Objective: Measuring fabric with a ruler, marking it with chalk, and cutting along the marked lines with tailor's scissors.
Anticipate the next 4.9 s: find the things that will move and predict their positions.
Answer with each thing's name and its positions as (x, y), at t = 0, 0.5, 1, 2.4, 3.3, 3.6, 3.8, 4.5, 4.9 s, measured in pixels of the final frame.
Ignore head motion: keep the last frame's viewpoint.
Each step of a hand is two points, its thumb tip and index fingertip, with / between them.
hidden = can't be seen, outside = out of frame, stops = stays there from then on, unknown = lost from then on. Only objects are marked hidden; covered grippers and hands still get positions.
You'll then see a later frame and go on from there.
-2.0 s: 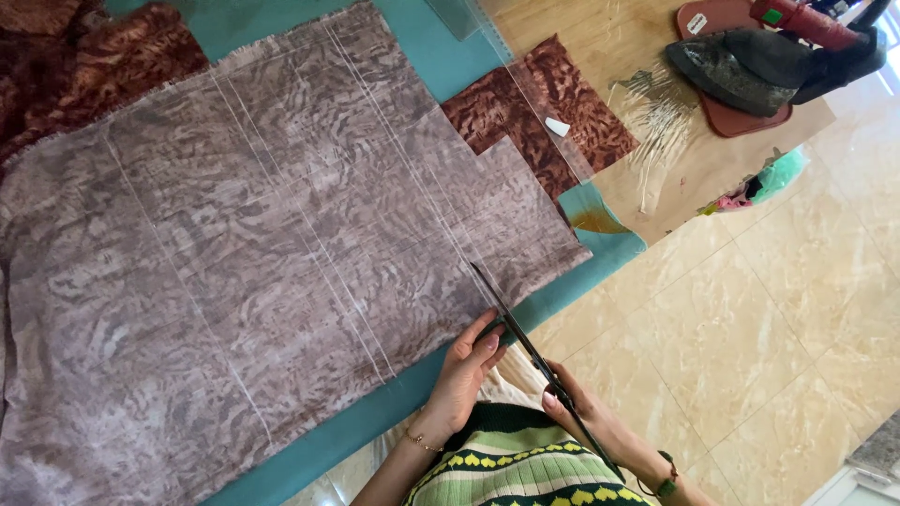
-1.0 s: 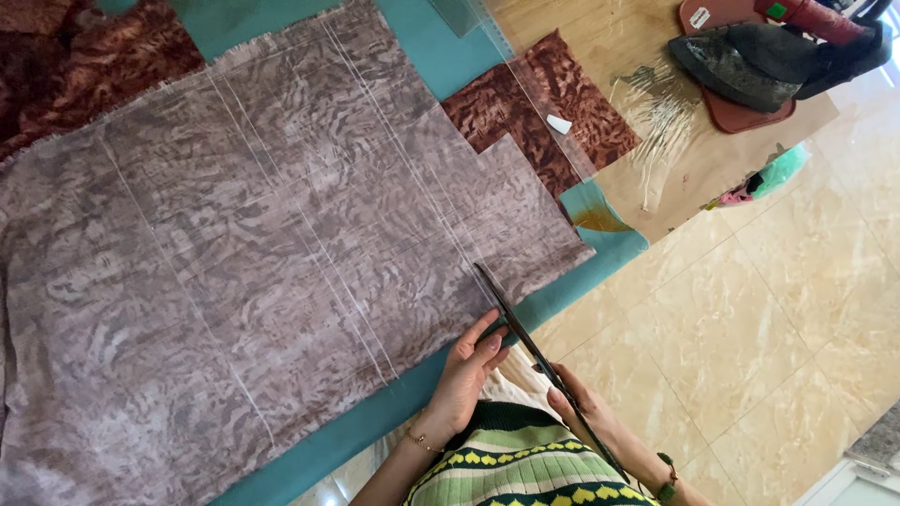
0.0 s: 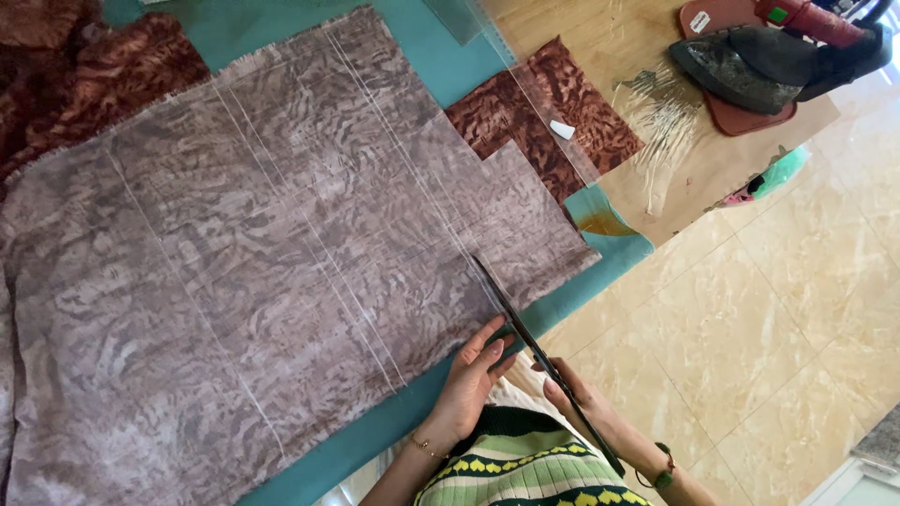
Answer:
black tailor's scissors: (540, 356) (531, 341) (530, 327) (506, 289) (479, 241) (476, 236) (466, 222) (447, 186) (448, 184)
left hand: (497, 344)/(504, 319) (487, 336)/(502, 319) (489, 330)/(485, 305) (472, 302)/(430, 252) stops
right hand: (545, 383)/(534, 367) (534, 364)/(529, 354) (537, 353)/(543, 329) (506, 306)/(509, 306) (476, 257)/(482, 263) (473, 249)/(478, 262) (462, 235)/(465, 245) (442, 193)/(451, 213) (441, 188)/(452, 215)

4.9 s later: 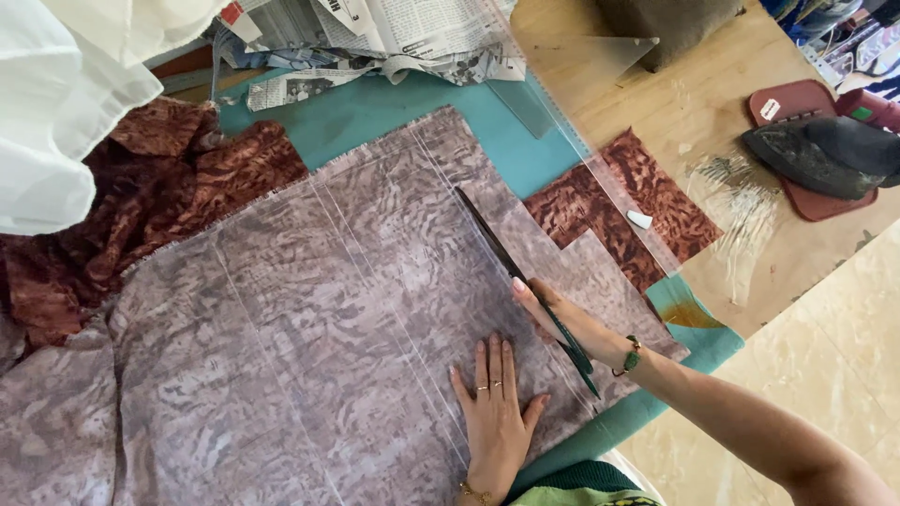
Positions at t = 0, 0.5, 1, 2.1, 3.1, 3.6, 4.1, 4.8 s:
black tailor's scissors: (520, 280) (504, 256) (494, 241) (475, 208) (475, 206) (482, 206) (622, 327) (667, 239)
mauve and maroon fabric offcut: (593, 281) (593, 281) (593, 281) (593, 281) (593, 281) (593, 281) (593, 281) (602, 263)
left hand: (547, 396)/(503, 344) (549, 394)/(503, 345) (548, 395)/(503, 345) (547, 395)/(502, 343) (550, 395)/(503, 342) (549, 394)/(503, 343) (532, 389)/(490, 338) (545, 482)/(484, 436)
right hand: (516, 287)/(522, 307) (499, 261)/(503, 273) (486, 240)/(490, 255) (464, 204)/(468, 231) (460, 203)/(471, 228) (476, 201)/(475, 222) (612, 356)/(621, 335) (678, 263)/(678, 240)

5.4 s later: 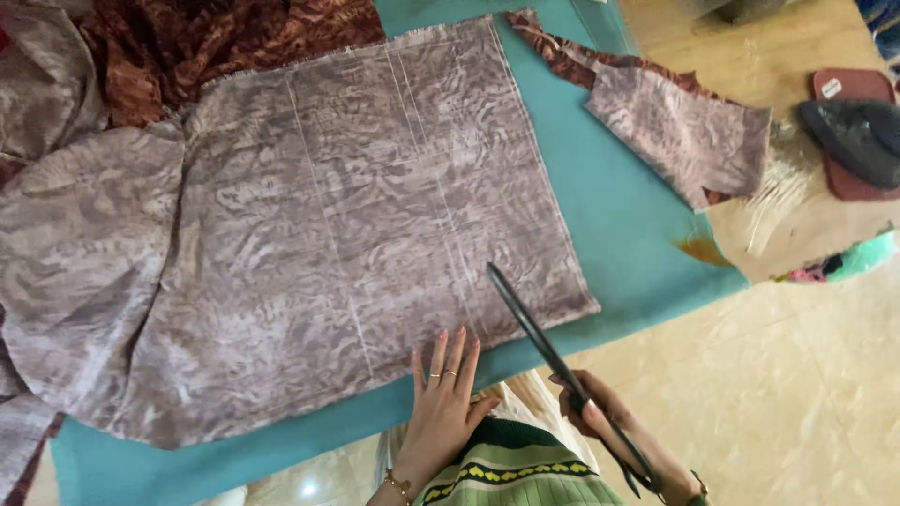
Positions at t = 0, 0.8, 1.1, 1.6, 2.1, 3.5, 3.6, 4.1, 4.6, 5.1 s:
black tailor's scissors: (564, 372) (539, 442) (529, 429) (525, 421) (526, 415) (509, 360) (509, 359) (508, 351) (501, 329) (497, 309)
left hand: (500, 399)/(473, 339) (480, 401)/(481, 354) (459, 369)/(483, 340) (451, 360)/(486, 346) (449, 359)/(487, 347) (443, 356)/(486, 353) (443, 355)/(486, 352) (445, 354)/(489, 352) (461, 377)/(483, 366) (433, 276)/(407, 229)
right hand: (586, 403)/(560, 382) (537, 477)/(536, 435) (522, 462)/(528, 419) (518, 450)/(526, 416) (520, 442)/(523, 417) (502, 378)/(509, 375) (502, 378)/(507, 377) (501, 363)/(503, 351) (496, 339)/(498, 350) (485, 319)/(491, 326)

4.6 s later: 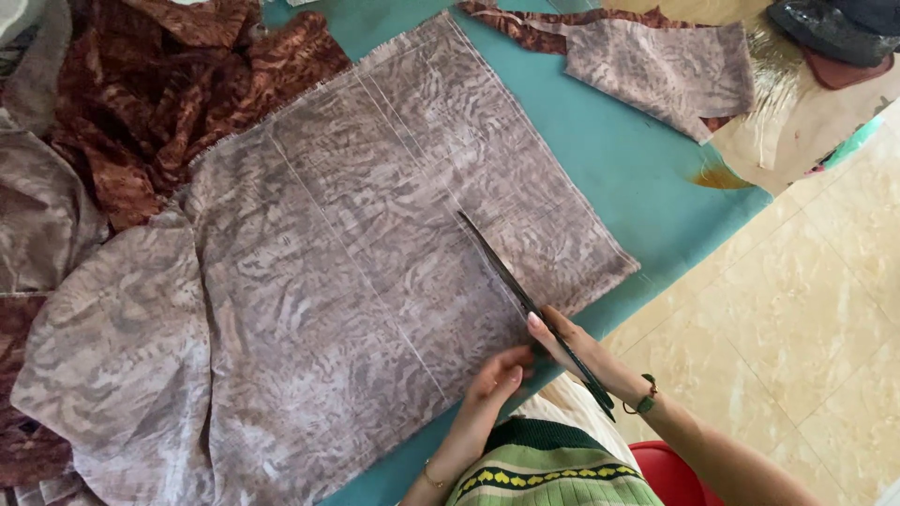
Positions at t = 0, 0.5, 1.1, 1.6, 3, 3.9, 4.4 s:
black tailor's scissors: (533, 311) (523, 293) (512, 277) (496, 256) (457, 201) (443, 183) (445, 183)
left hand: (513, 368)/(528, 351) (452, 281)/(413, 243) (454, 279)/(408, 241) stops
right hand: (532, 322)/(535, 332) (517, 306)/(521, 311) (505, 287)/(505, 291) (489, 266)/(497, 276) (448, 203)/(456, 230) (434, 181)/(443, 211) (433, 181)/(443, 208)

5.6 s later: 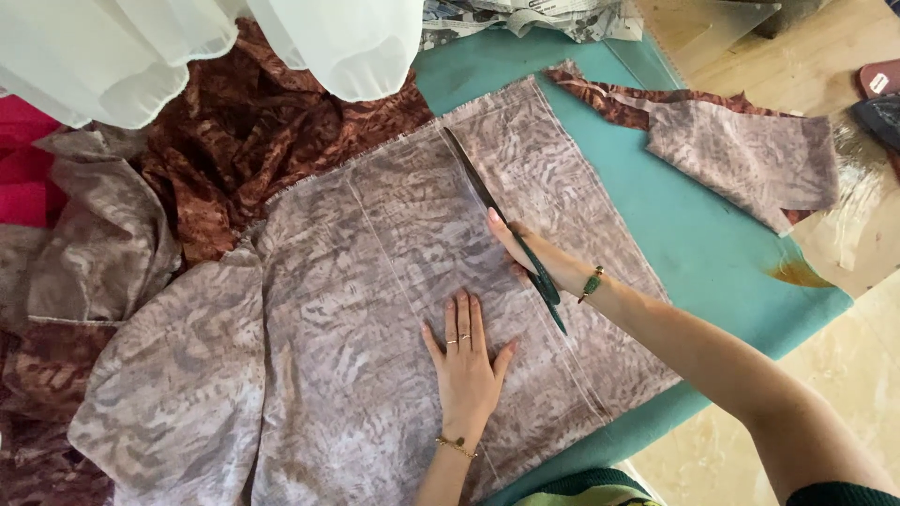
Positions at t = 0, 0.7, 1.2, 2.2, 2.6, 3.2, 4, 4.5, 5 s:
black tailor's scissors: (501, 221) (493, 208) (492, 204) (718, 357) (728, 323) (680, 284) (685, 294) stops
mauve and maroon fabric offcut: (733, 152) (733, 152) (733, 152) (733, 152) (733, 152) (733, 152) (712, 180) (691, 185) (698, 114)
left hand: (514, 343)/(473, 300) (514, 343)/(472, 299) (516, 346)/(475, 301) (507, 341)/(471, 297) (505, 350)/(467, 306) (625, 375)/(593, 336) (646, 352)/(608, 318) (649, 350)/(611, 313) (641, 352)/(605, 318)
right hand: (491, 219)/(496, 244) (478, 204)/(488, 221) (480, 195)/(486, 229) (708, 377)/(725, 364) (720, 351)/(743, 327) (715, 338)/(717, 272) (765, 133)/(777, 133) (785, 179)/(800, 171) outside

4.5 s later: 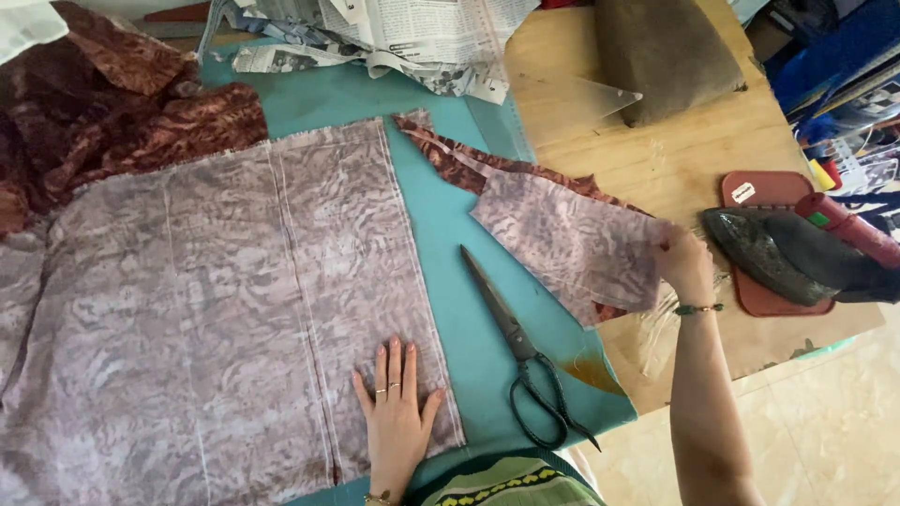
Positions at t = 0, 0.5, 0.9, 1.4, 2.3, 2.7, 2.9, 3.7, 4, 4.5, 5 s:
mauve and maroon fabric offcut: (565, 236) (536, 165) (503, 139) stops
white tailor's chalk: hidden (586, 261) (586, 261) (581, 275) (365, 325) (348, 327) (350, 322) (380, 306) (430, 341) (405, 326) (418, 328)
left hand: (442, 390)/(407, 345) (435, 391)/(402, 349) (436, 388)/(401, 347) (413, 396)/(372, 359) (362, 349)/(318, 313) (377, 350)/(322, 302) (377, 351)/(321, 303) (378, 352)/(324, 303) (377, 344)/(333, 297) (402, 368)/(414, 297) (406, 363)/(414, 289)
right hand: (650, 247)/(665, 241) (605, 29)/(615, 19) (573, 201)/(578, 177) (586, 281)/(589, 269) (401, 317)/(374, 309) (388, 323)/(364, 318) (378, 313)/(357, 308) (414, 300)/(391, 299) (445, 343)/(437, 330) (419, 318)/(427, 320) (425, 322)/(434, 321)

